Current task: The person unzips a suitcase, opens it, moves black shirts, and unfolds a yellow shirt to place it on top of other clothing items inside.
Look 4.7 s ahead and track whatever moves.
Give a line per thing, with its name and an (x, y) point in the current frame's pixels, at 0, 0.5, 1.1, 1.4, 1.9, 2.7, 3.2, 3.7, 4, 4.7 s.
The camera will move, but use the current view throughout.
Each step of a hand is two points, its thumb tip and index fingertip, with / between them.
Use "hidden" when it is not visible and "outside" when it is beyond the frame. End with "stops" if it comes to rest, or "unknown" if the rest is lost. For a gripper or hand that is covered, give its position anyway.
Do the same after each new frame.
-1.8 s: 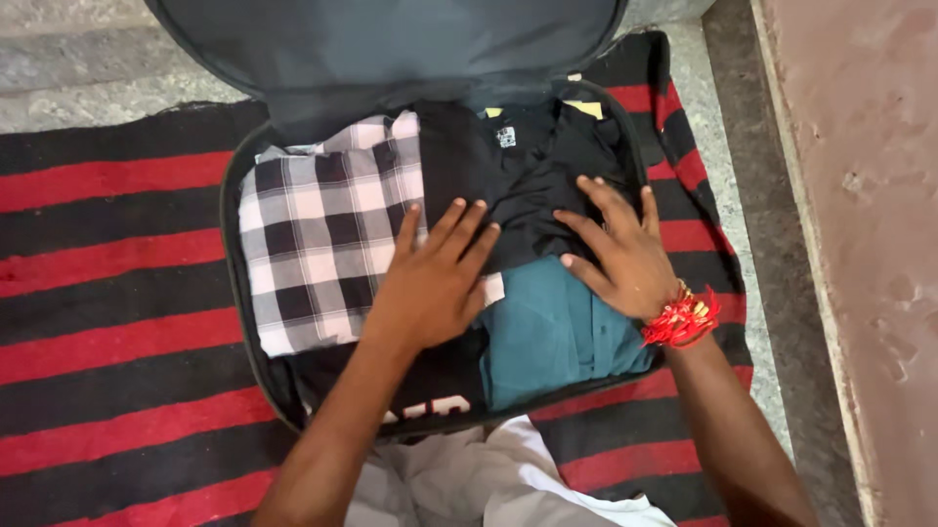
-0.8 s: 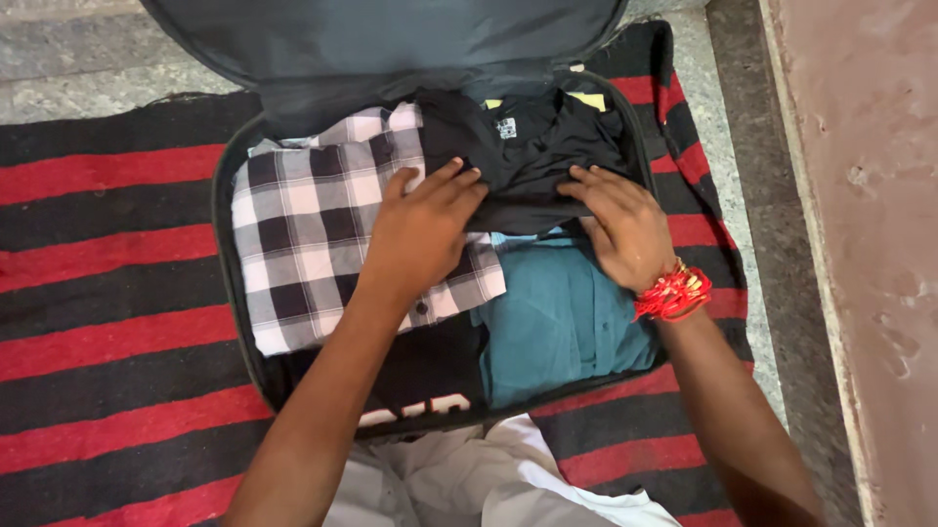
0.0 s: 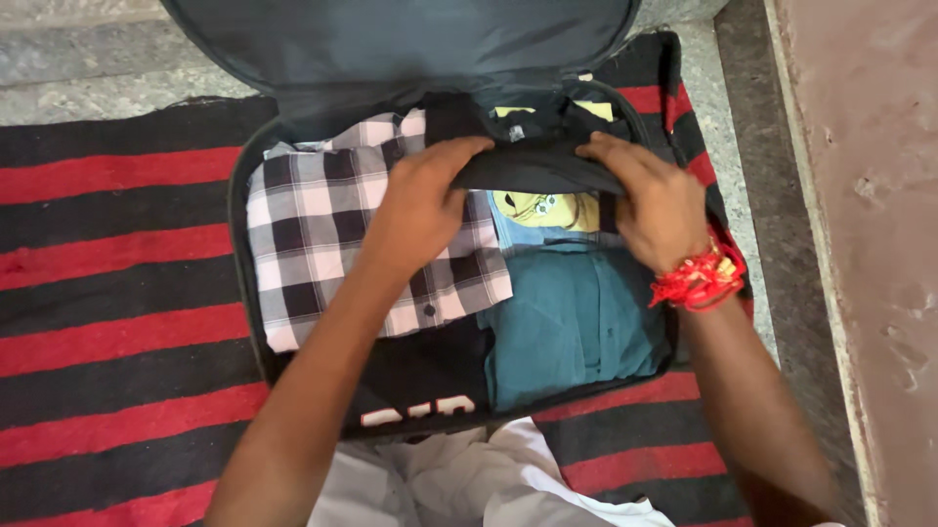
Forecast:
black Puma T-shirt: (528, 151) (463, 319) (474, 327) (475, 316) (471, 316) (457, 244) (449, 271) (459, 315) stops
left hand: (455, 190)/(488, 138) (363, 418)/(401, 363) (374, 307)/(339, 263) (373, 276)/(351, 249) (369, 275)/(355, 262) (347, 186)/(332, 173) (358, 331)/(361, 295) (400, 517)/(425, 491) (412, 523)/(430, 496) (332, 322)/(370, 285)
right hand: (634, 196)/(584, 148) (545, 378)/(494, 346) (548, 265)/(556, 217) (551, 241)/(553, 213) (539, 241)/(556, 229) (548, 168)/(555, 146) (607, 287)/(616, 268) (589, 469)/(575, 453) (574, 483)/(553, 460) (584, 277)/(569, 251)

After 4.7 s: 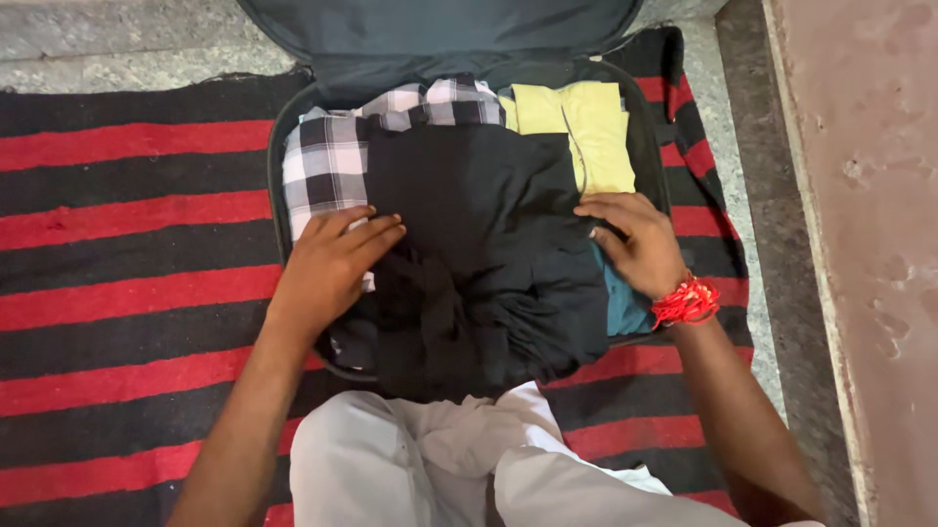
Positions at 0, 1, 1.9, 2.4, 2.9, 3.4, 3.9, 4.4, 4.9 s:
black Puma T-shirt: (484, 261) (484, 260) (475, 213) (478, 200) (475, 208) (490, 192) (496, 201) (528, 203) (531, 196)
left hand: (363, 263)/(399, 229) (373, 248)/(392, 237) (362, 39)/(372, 34) (368, 19)/outside (518, 69)/(496, 52) (518, 36)/(498, 25) (516, 12)/(500, 17) (573, 6)/(550, 10) (624, 27)/(600, 33)
right hand: (593, 234)/(580, 208) (599, 199)/(592, 192) (582, 22)/(579, 28) (558, 22)/outside (551, 242)/(572, 236) (560, 286)/(572, 275) (544, 312)/(544, 296) (730, 349)/(714, 316) (696, 326)/(703, 295)

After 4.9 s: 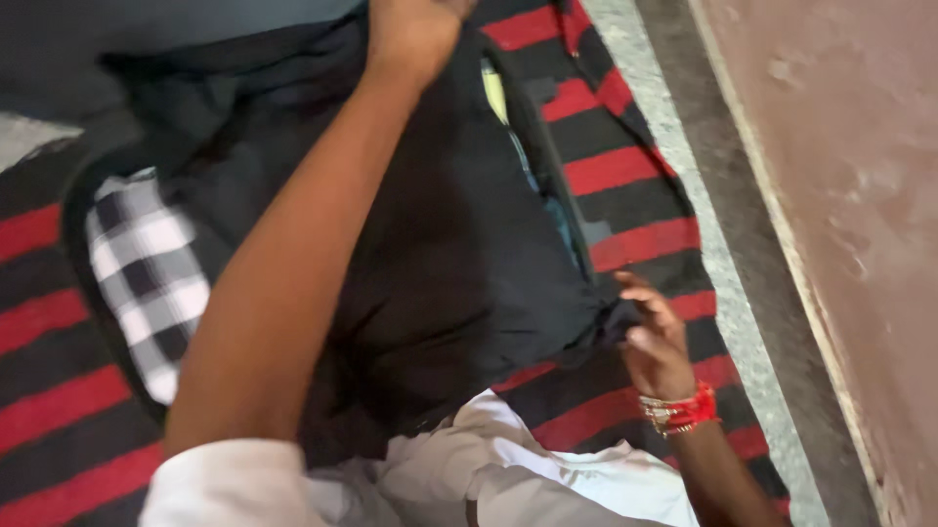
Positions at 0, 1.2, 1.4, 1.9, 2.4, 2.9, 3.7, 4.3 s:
black Puma T-shirt: (410, 234) (356, 289) (343, 284) (307, 286) (283, 301) (310, 287) (350, 277) (323, 321)
left hand: (463, 2)/(439, 14) (323, 462)/(303, 489) (291, 472)/(272, 497) outside outside outside (325, 500)/(300, 501) outside
right hand: (631, 333)/(633, 295) (227, 150)/(216, 119) (206, 105)/(207, 101) outside (57, 116)/(65, 94) (449, 425)/(456, 422) (525, 405)/(536, 399) (537, 460)/(531, 461)

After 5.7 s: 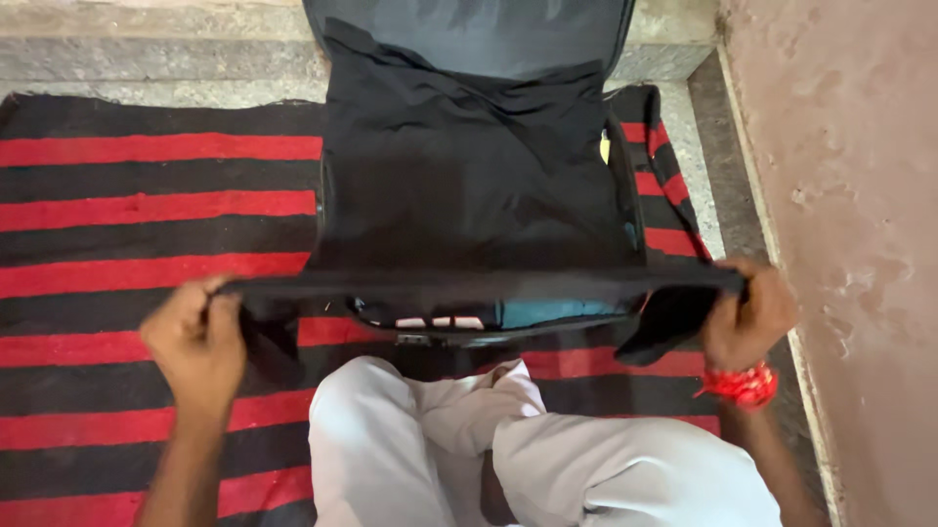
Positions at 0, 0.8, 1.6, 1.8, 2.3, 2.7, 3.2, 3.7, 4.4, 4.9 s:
black Puma T-shirt: (469, 190) (486, 165) (494, 154) (488, 131) (488, 141) (481, 153) (484, 170) (474, 190) (480, 224) (479, 203)
left hand: (224, 293)/(233, 279) outside/(179, 21) outside outside (348, 173)/(319, 185) (344, 243)/(327, 241) (318, 235)/(302, 222) (335, 304)/(301, 264) (343, 366)/(343, 360) (351, 321)/(336, 313)
right hand: (733, 284)/(724, 266) (865, 69)/(853, 82) outside/(649, 6) outside (623, 176)/(641, 189) (634, 238)/(637, 249) (678, 223)/(662, 223) (621, 276)/(646, 239) (639, 345)/(649, 337) (620, 293)/(642, 286)

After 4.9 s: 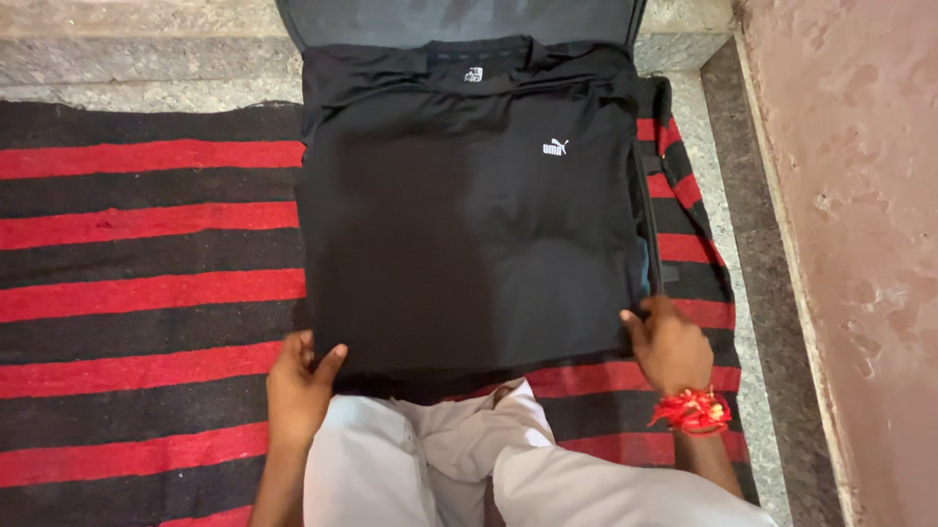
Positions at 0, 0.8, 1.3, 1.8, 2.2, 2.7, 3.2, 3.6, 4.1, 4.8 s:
black Puma T-shirt: (472, 220) (471, 223) (469, 216) (471, 222) (469, 225) (481, 233) (481, 228) (507, 213) (561, 251) (566, 249)
left hand: (338, 349)/(323, 340) (369, 349)/(367, 347) (371, 323)/(359, 310) (351, 319)/(332, 308) (331, 320)/(329, 309) (360, 124)/(333, 90) (403, 134)/(400, 134) (523, 240)/(518, 216) (500, 245)/(482, 220) (442, 196)/(425, 181)
right hand: (625, 314)/(649, 306) (614, 329)/(628, 330) (609, 292)/(622, 283) (612, 293)/(630, 286) (605, 300)/(622, 297) (511, 206)/(520, 198) (489, 152)/(471, 178) (514, 173)/(494, 147) (633, 228)/(601, 220) (764, 145)/(743, 152)

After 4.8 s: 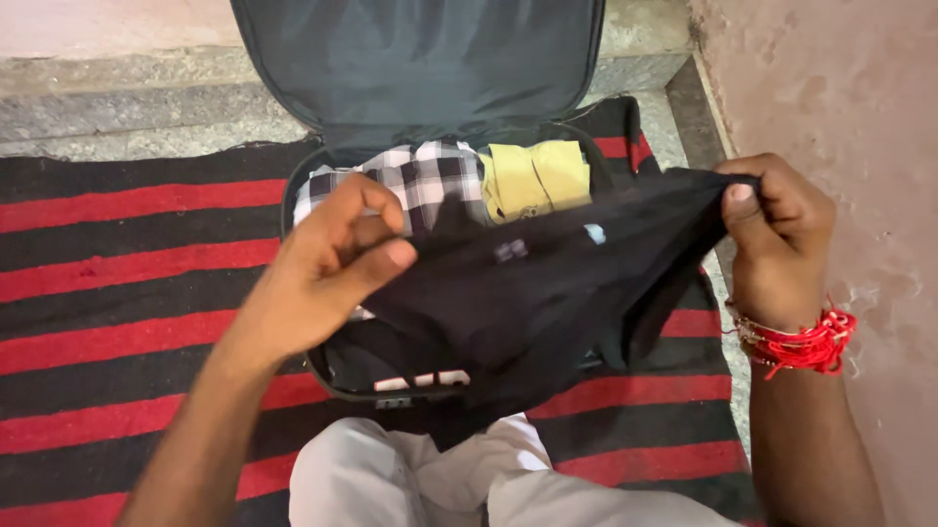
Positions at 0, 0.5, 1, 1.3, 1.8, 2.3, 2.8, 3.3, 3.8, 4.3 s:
black Puma T-shirt: (542, 293) (509, 273) (476, 172) (467, 183) (463, 216) (454, 212) (431, 233) (460, 254) (492, 303) (574, 219)
left hand: (413, 254)/(398, 237) (296, 244)/(236, 237) (187, 108)/(151, 118) (258, 105)/(203, 96) (244, 112)/(239, 111) (211, 97)/(218, 141) (183, 174)/(202, 181) (271, 128)/(258, 152) (515, 192)/(536, 177) (564, 333)/(569, 278)
right hand: (724, 185)/(706, 190) (774, 149)/(764, 174) (866, 0)/(838, 48) outside/(717, 33) (657, 76)/(653, 116) (622, 157)/(638, 141) (785, 159)/(722, 137) (626, 117)/(618, 135) (523, 182)/(505, 164) (648, 133)/(653, 82)

